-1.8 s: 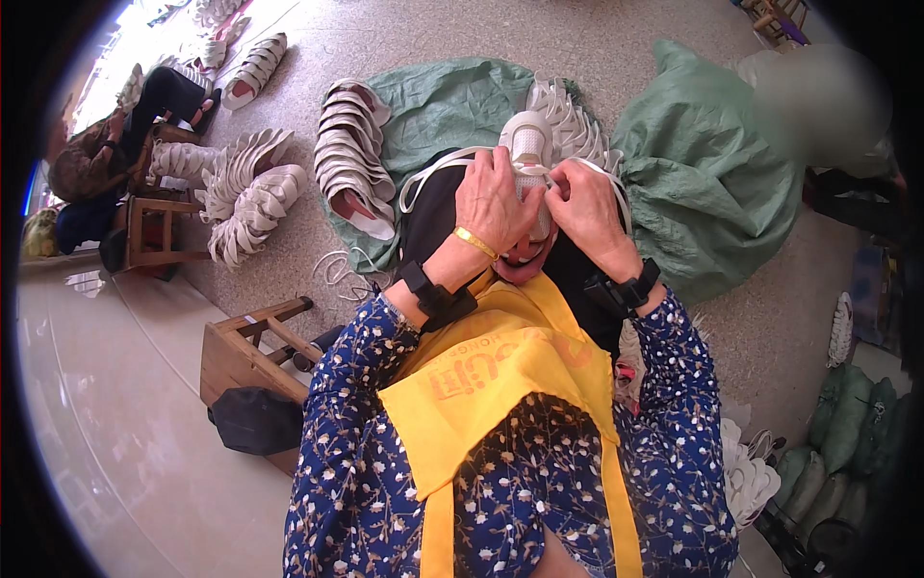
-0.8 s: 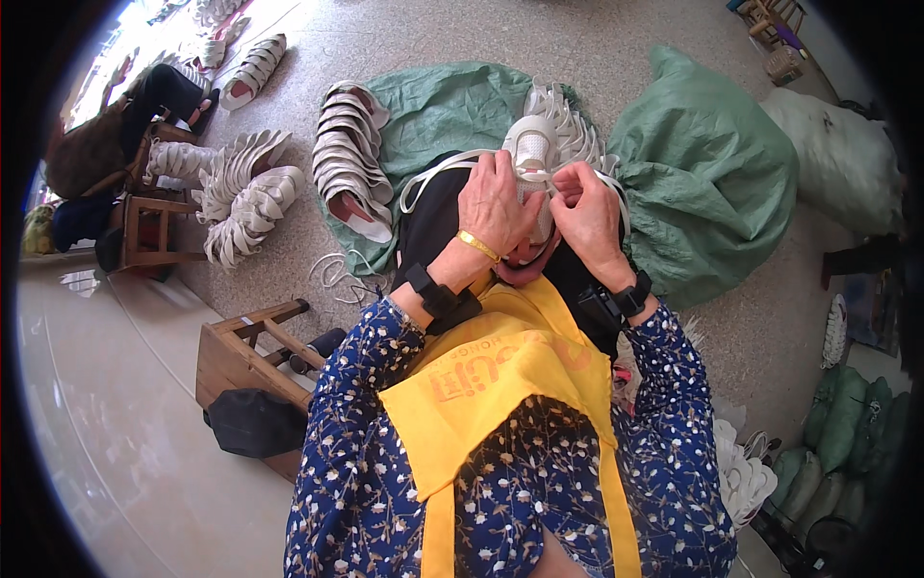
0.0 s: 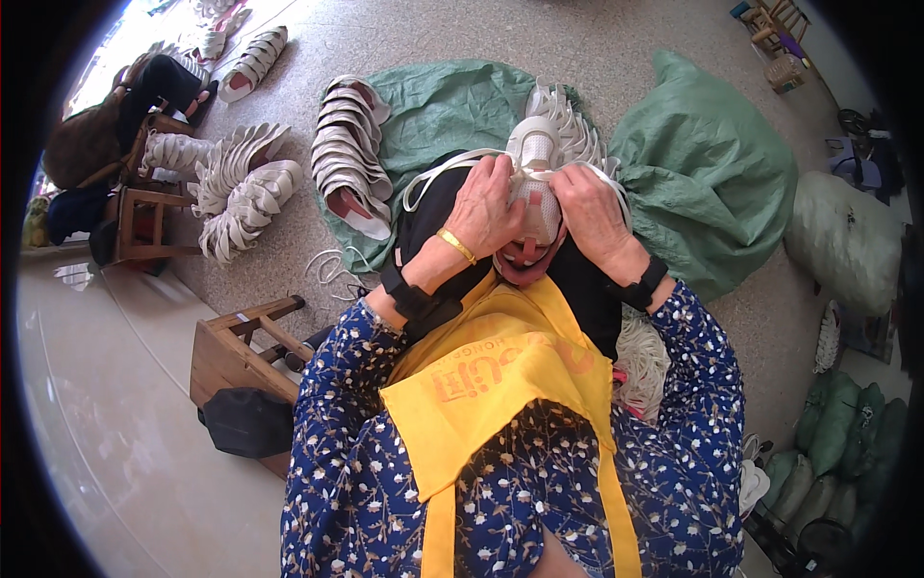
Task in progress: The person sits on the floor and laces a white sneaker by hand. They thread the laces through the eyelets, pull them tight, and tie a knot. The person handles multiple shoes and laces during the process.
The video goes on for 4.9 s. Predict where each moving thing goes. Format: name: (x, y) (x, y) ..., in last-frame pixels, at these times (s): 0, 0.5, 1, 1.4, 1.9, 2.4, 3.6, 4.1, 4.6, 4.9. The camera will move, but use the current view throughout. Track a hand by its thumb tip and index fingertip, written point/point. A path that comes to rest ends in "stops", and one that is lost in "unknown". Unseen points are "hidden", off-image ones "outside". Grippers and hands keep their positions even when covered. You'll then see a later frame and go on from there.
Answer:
left hand: (527, 198)/(509, 170) (508, 197)/(502, 172) (506, 194)/(502, 177) (508, 190)/(504, 177) (503, 186)/(500, 179) (520, 193)/(505, 188) (489, 179)/(479, 176) (533, 185)/(527, 175) (517, 163)/(517, 181) (373, 143)/(384, 172)
right hand: (561, 193)/(556, 183) (536, 199)/(535, 191) (519, 188)/(522, 185) (517, 183)/(523, 180) (586, 205)/(590, 209) (559, 124)/(552, 132) (624, 138)/(623, 150) (594, 122)/(593, 132) (637, 125)/(623, 146) (667, 203)/(666, 217)

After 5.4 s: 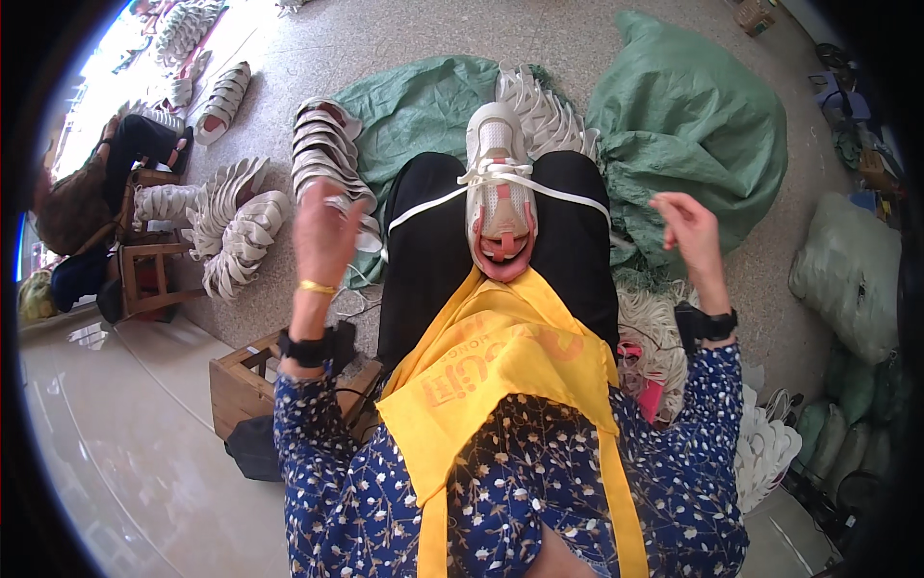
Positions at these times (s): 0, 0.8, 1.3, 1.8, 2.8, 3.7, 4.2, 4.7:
left hand: (359, 205)/(338, 197) (467, 176)/(455, 180) (471, 162)/(468, 174) (484, 192)/(477, 179) (493, 202)/(475, 200) (453, 213)/(438, 212) (424, 201)/(415, 201) (302, 232)/(296, 235)
right hand: (661, 202)/(655, 199) (535, 193)/(536, 195) (538, 193)/(543, 200) (597, 226)/(601, 232) (516, 172)/(512, 165) (533, 198)/(535, 176) (565, 193)/(564, 185) (690, 226)/(687, 218)

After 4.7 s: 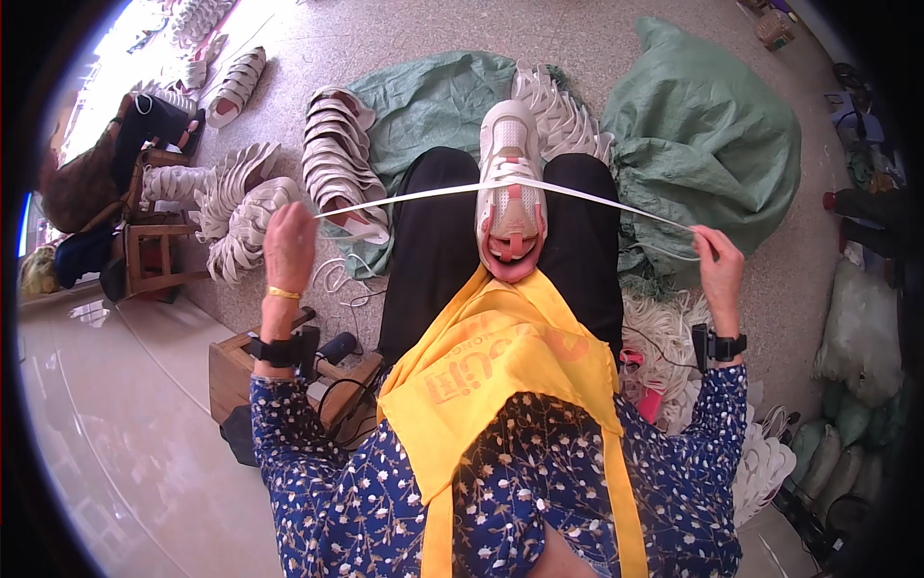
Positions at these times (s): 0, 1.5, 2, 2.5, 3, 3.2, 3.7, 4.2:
left hand: (311, 219)/(305, 221) (384, 244)/(377, 243) (462, 195)/(456, 196) (463, 198)/(459, 196) (471, 179)/(466, 183) (470, 179)/(461, 183) (477, 188)/(471, 189) (463, 184)/(450, 186)
right hand: (700, 236)/(697, 228) (628, 225)/(618, 221) (549, 175)/(541, 170) (544, 182)/(540, 179) (540, 182)/(542, 178) (541, 182)/(542, 178) (534, 182)/(540, 181) (689, 145)/(703, 143)

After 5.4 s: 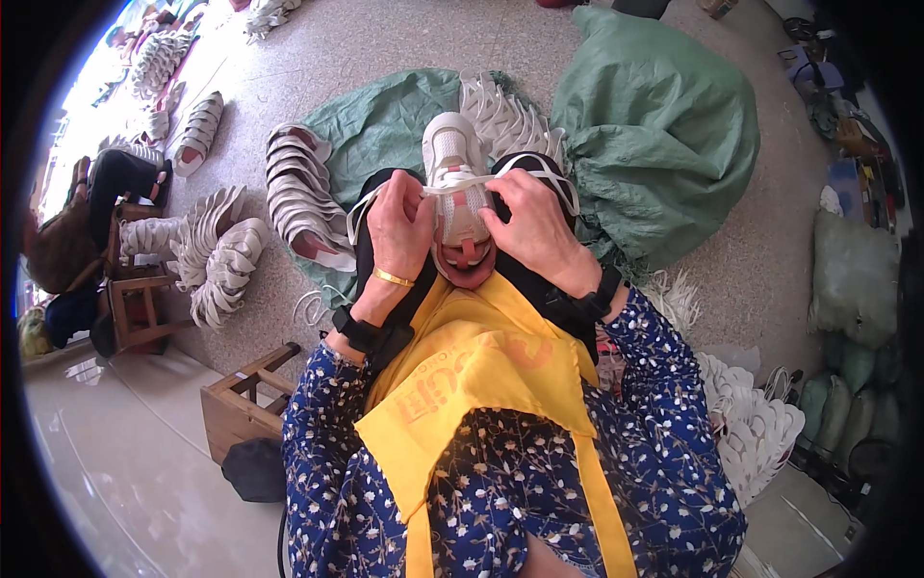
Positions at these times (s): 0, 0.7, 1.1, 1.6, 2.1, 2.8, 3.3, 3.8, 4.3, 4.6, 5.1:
white shoelace: (458, 184) (460, 180) (464, 184) (452, 183) (464, 182) (477, 178) (474, 182) (474, 176) (468, 196) (463, 199) (456, 204)
left hand: (431, 196)/(416, 197) (442, 208)/(428, 196) (438, 212)/(427, 198) (430, 211)/(419, 201) (429, 215)/(419, 206) (422, 203)/(418, 200) (426, 204)/(420, 194) (471, 206)/(465, 196) (404, 191)/(405, 207) (233, 232)/(238, 243) (323, 222)/(311, 228)
right hand: (488, 209)/(493, 190) (499, 192)/(500, 184) (497, 200)/(493, 189) (481, 199)/(485, 188) (453, 237)/(449, 213) (432, 210)/(436, 199) (512, 283)/(521, 278) (492, 150)/(494, 161) (575, 154)/(574, 177) (580, 208)/(584, 226) (588, 232)/(598, 248)

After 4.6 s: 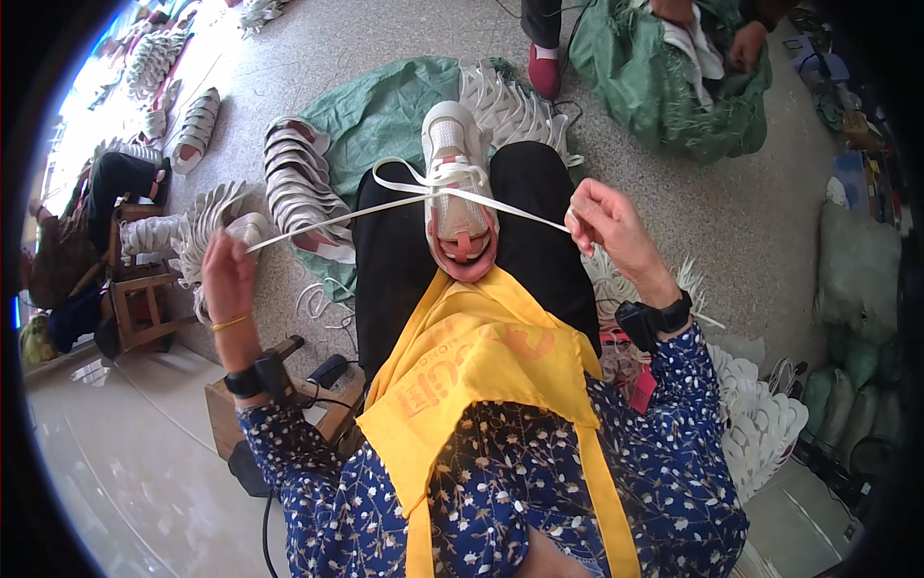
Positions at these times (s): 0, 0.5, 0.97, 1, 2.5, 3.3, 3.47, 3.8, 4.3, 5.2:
left hand: (227, 227)/(233, 238) (316, 214)/(305, 221) (437, 188)/(420, 180) (437, 186)/(422, 178) (446, 194)/(427, 192) (434, 213)/(417, 209) (441, 208)/(422, 204) (441, 208)/(425, 205) (451, 228)/(435, 219) (436, 222)/(428, 224)
right hand: (575, 195)/(580, 214) (585, 219)/(595, 236) (678, 242)/(678, 251) (668, 239)/(669, 248) (480, 188)/(487, 178) (479, 194)/(490, 177) (479, 199)/(491, 185) (486, 206)/(495, 200) (494, 202)/(502, 201) (457, 89)/(453, 86)

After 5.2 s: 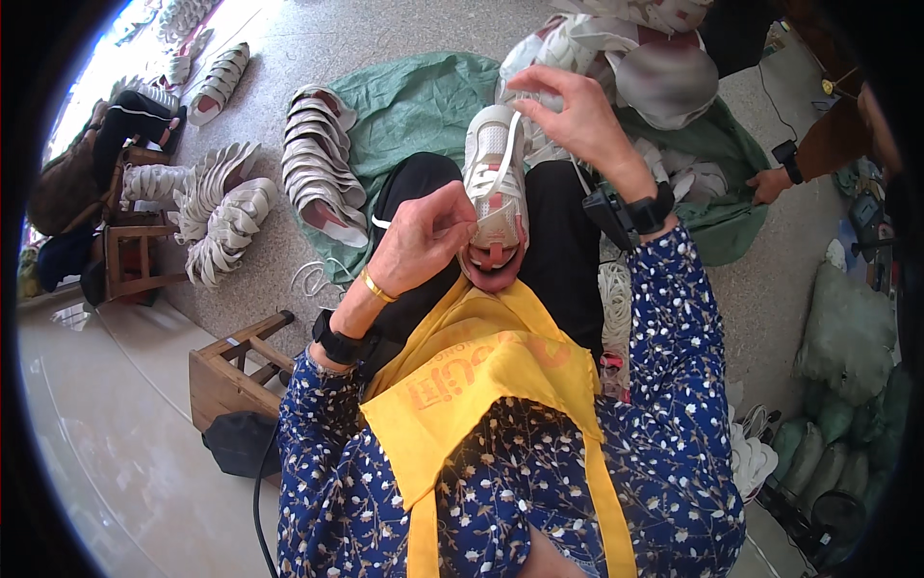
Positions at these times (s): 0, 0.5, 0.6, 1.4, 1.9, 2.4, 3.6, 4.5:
white shoelace: (495, 186) (492, 206) (494, 205) (502, 178) (502, 183) (500, 181) (500, 175) (482, 192)
left hand: (470, 226)/(462, 226) (446, 209)/(441, 210) (447, 209)/(443, 209) (500, 233)/(490, 224) (485, 199)/(478, 191) (482, 192)/(475, 189) (485, 198)/(476, 192) (241, 265)/(236, 265)
right hand: (517, 98)/(513, 94) (560, 204)/(588, 226) (600, 204)/(621, 234) (509, 233)/(506, 227) (520, 207)/(527, 206) (516, 204)/(522, 206) (506, 194)/(515, 193) (516, 182)/(510, 167)

